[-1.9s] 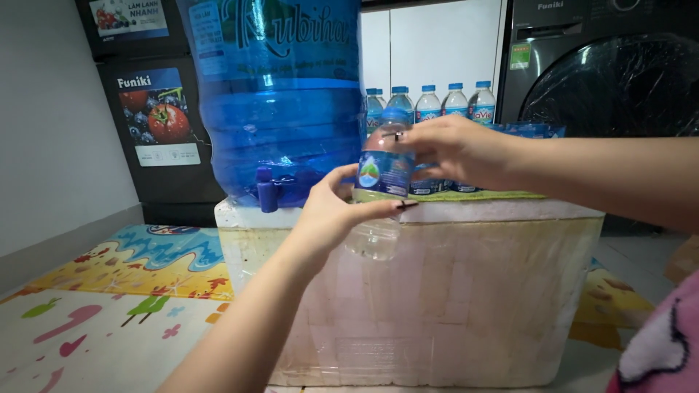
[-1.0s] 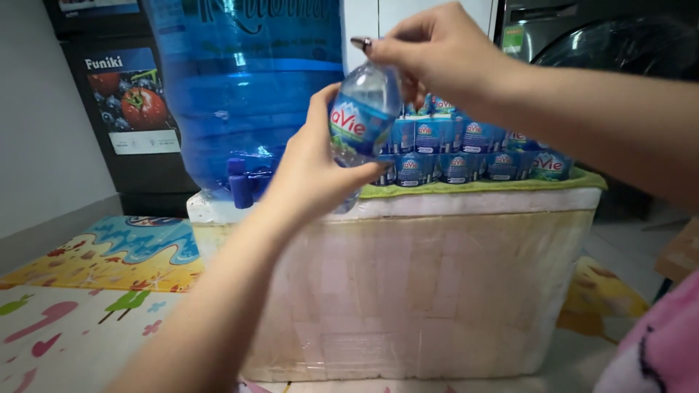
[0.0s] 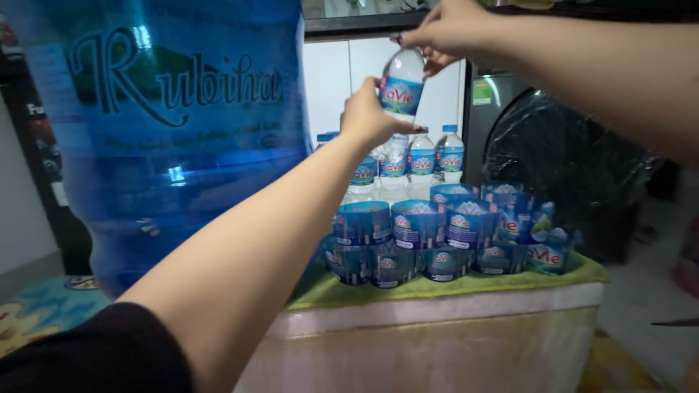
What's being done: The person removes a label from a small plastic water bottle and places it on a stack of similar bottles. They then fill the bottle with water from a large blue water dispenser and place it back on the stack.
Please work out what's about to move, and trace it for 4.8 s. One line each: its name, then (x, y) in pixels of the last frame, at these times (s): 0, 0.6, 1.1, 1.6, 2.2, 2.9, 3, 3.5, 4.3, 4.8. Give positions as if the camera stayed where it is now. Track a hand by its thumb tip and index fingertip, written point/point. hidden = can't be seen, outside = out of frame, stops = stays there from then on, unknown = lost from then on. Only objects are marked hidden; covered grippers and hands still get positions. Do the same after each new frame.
small LaVie water bottle with label: (401, 100) (388, 163) (388, 169) (384, 167) (391, 171) stops
blue bottle cap: hidden hidden hidden hidden hidden hidden hidden hidden outside (620, 187)
left hand: (418, 130)/(387, 91) (369, 177)/(353, 161) (372, 190)/(371, 180) (370, 194)/(365, 187) (401, 148)/(392, 148) outside outside outside outside (666, 152)/(606, 172)
right hand: (402, 42)/(415, 47) (377, 132)/(392, 126) (376, 142)/(389, 139) (389, 151)/(394, 125) (443, 133)/(443, 119) outside outside outside outside outside

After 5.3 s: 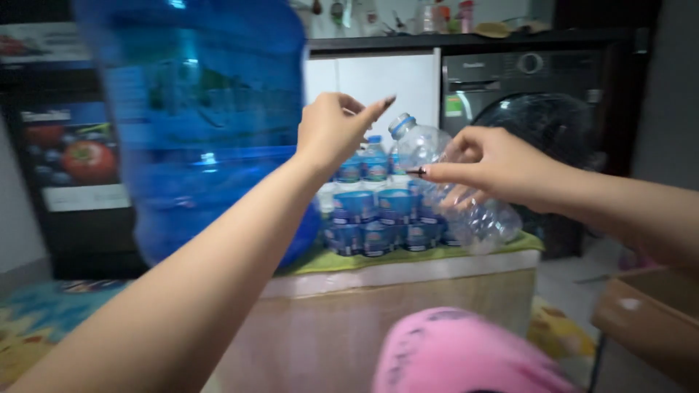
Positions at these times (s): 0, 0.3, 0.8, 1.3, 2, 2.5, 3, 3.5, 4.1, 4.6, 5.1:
clear unlabeled plastic bottle: (453, 183) (395, 208) (395, 240) (382, 239) (376, 285) (350, 383) outside (231, 389) (217, 351) (212, 333) (207, 345)
blue bottle cap: (398, 179) (329, 185) (325, 217) (322, 248) hidden hidden (326, 249) stops
left hand: (387, 104)/(364, 120) (330, 193)/(335, 176) (330, 250)/(331, 223) (318, 267)/(328, 245) (322, 267)/(333, 245) (306, 273)/(326, 247) (211, 219)/(219, 212) (197, 237)/(215, 233) (199, 242)/(217, 240) (205, 237)/(221, 238) (206, 237)/(220, 236)
right hand: (422, 174)/(441, 164) (369, 189)/(377, 193) (388, 216)/(386, 221) (377, 215)/(367, 228) (376, 259)/(348, 263) (367, 353)/(326, 354) outside/(240, 373) (206, 385)/(223, 363) (216, 339)/(213, 322) (211, 333)/(200, 320) (210, 338)/(202, 312)

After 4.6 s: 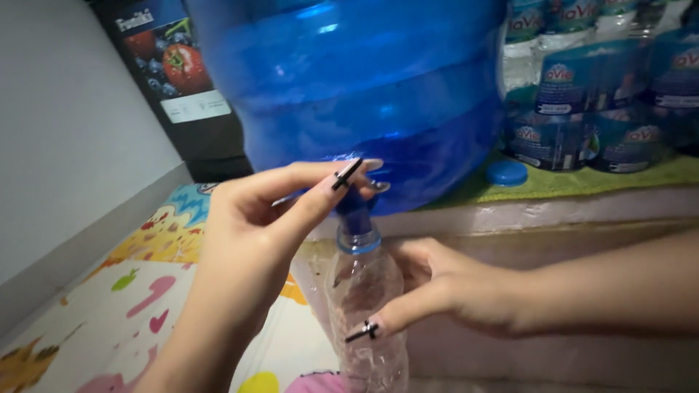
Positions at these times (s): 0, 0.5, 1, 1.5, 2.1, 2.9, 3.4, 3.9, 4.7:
clear unlabeled plastic bottle: (367, 317) (359, 323) (380, 336) (379, 353) (386, 353) (391, 354) (390, 359) (388, 356) (388, 345)
left hand: (342, 181)/(364, 178) (343, 181)/(362, 174) (360, 190)/(367, 184) (370, 177)/(380, 181) (372, 171)/(380, 171) (370, 168)/(375, 169) stops
right hand: (371, 325)/(343, 289) (365, 321)/(340, 271) (361, 333)/(368, 288) (348, 352)/(370, 303) (357, 346)/(379, 309) (362, 355)/(374, 306) (362, 365)/(376, 307) (362, 357)/(374, 308) (366, 355)/(372, 290)

